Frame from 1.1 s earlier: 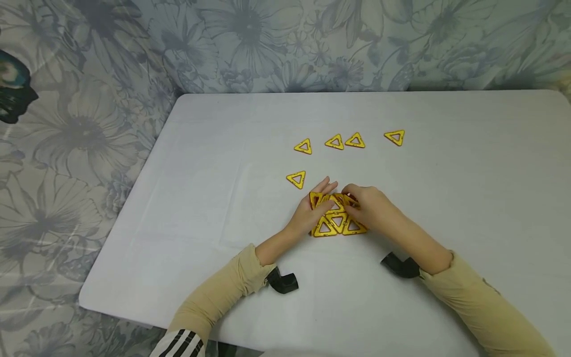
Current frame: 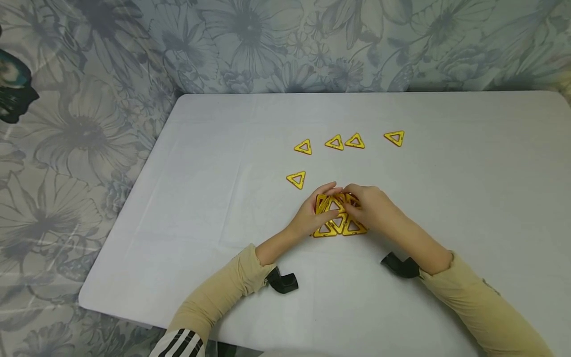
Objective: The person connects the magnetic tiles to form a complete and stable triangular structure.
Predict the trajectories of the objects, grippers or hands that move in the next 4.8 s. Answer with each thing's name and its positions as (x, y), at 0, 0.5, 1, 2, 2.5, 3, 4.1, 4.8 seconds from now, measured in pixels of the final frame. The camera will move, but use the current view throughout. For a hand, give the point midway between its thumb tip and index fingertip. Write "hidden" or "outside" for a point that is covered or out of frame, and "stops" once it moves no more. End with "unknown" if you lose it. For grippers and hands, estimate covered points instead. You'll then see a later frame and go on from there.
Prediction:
yellow triangular magnetic tile: (297, 179) (297, 179) (297, 179) (297, 179) (295, 180) (298, 181) (325, 174) (360, 176)
right hand: (351, 200) (355, 186) (346, 155) (304, 181) (302, 183) (307, 183) (337, 176) (369, 179)

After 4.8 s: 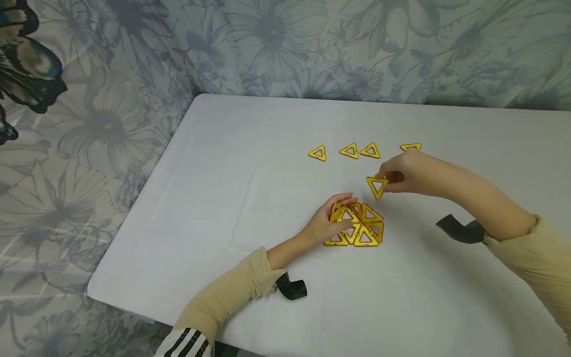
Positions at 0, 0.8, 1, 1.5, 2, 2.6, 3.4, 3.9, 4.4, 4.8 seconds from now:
yellow triangular magnetic tile: (377, 185) (376, 208) (375, 208) (371, 210) (370, 213) (367, 213) hidden hidden hidden hidden
right hand: (387, 190) (386, 209) (385, 210) (382, 212) (379, 215) (376, 214) (377, 219) stops

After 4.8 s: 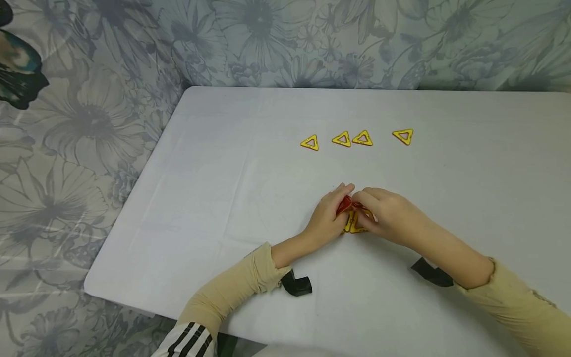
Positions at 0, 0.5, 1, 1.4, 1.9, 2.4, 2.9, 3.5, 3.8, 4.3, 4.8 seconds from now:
red and yellow magnetic tile structure: (352, 214) (354, 214) (355, 214) (348, 212) (349, 209) (341, 214) (336, 213) stops
left hand: (359, 198) (362, 199) (363, 200) (359, 194) (356, 192) (357, 202) (343, 211) (340, 212) (343, 209) stops
right hand: (366, 208) (367, 208) (371, 211) (363, 205) (359, 203) (359, 203) (352, 197) (360, 200) (348, 215) (339, 214) (336, 215)

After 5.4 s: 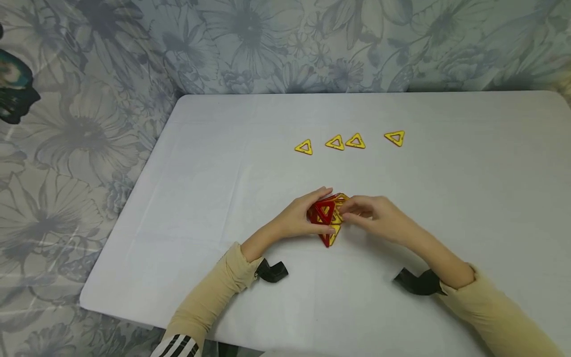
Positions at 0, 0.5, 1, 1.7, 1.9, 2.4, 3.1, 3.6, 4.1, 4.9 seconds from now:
yellow triangular magnetic tile: (396, 138) (396, 138) (396, 138) (396, 138) (396, 138) (396, 138) (396, 141) (401, 141) (408, 149) (367, 203)
right hand: (349, 215) (348, 201) (348, 201) (347, 201) (346, 200) (391, 143) (401, 138) (405, 139) (407, 146) (371, 208)

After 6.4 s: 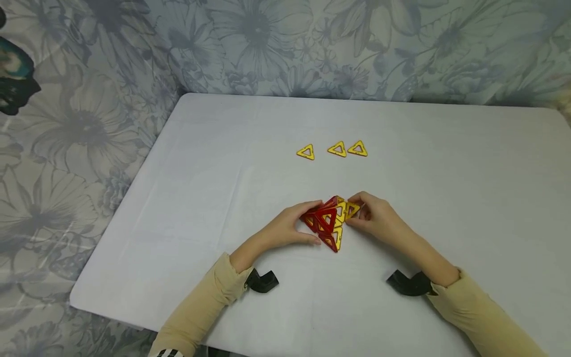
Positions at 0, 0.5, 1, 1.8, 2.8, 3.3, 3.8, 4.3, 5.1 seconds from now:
yellow triangular magnetic tile: (358, 149) (358, 149) (358, 149) (364, 158) (384, 223) (374, 224) (360, 238) (349, 240) (348, 242)
right hand: (355, 213) (358, 210) (377, 157) (373, 158) (388, 231) (377, 229) (363, 245) (357, 246) (357, 249)

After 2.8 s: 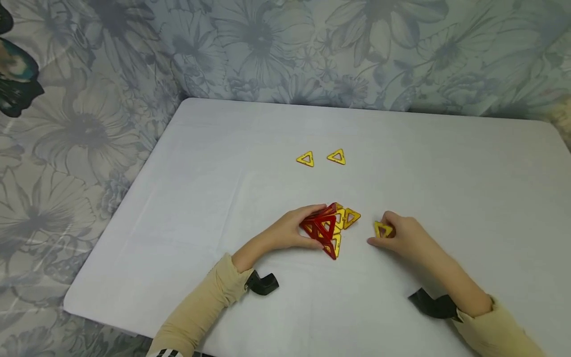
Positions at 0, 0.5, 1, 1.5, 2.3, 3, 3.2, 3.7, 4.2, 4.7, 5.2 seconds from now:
yellow triangular magnetic tile: (383, 230) (372, 231) (359, 245) (347, 247) (347, 249) (346, 250) (346, 250) (346, 251) (348, 252) stops
right hand: (386, 238) (375, 235) (362, 252) (356, 252) (356, 256) (368, 241) (374, 201) (359, 163) (348, 153) (352, 160) (357, 166)

